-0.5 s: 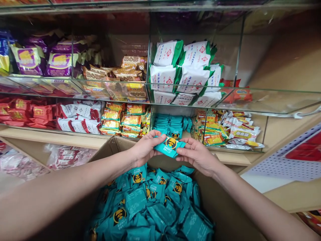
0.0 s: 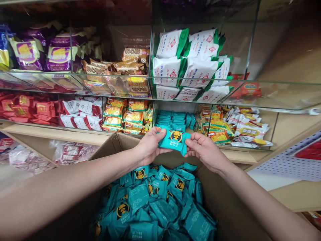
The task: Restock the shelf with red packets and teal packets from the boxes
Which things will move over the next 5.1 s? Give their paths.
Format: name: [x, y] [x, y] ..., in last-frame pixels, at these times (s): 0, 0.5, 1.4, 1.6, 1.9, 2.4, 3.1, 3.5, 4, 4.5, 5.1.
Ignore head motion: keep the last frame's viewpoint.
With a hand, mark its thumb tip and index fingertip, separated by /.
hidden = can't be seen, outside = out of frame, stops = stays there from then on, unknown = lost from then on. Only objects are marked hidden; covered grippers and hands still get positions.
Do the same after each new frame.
teal snack packet: [175, 140] [171, 149] [175, 134] [174, 136] [176, 135] [176, 134] [176, 134] [176, 134] [176, 134] hidden hidden
teal snack packet: [178, 185] [178, 185] [178, 185] [178, 185] [178, 185] [175, 180] [171, 173] [182, 150] [172, 152] [174, 143] [178, 135]
left hand: [167, 130]/[165, 133] [178, 147]/[175, 132] [166, 138]/[169, 138] [166, 142]/[170, 142] [166, 143]/[171, 143] [166, 146]/[170, 146] [169, 142]/[172, 141] [178, 151]/[176, 144] [175, 144]/[171, 140] [171, 131]/[170, 134] [164, 132]/[165, 131]
right hand: [185, 140]/[187, 143] [182, 150]/[185, 149] [183, 134]/[183, 128] [181, 134]/[181, 127] [182, 133]/[183, 128] [175, 199]/[167, 177] [172, 177]/[178, 170] [184, 137]/[190, 147] [172, 157]/[175, 147] [177, 149]/[181, 141] [185, 138]/[185, 130]

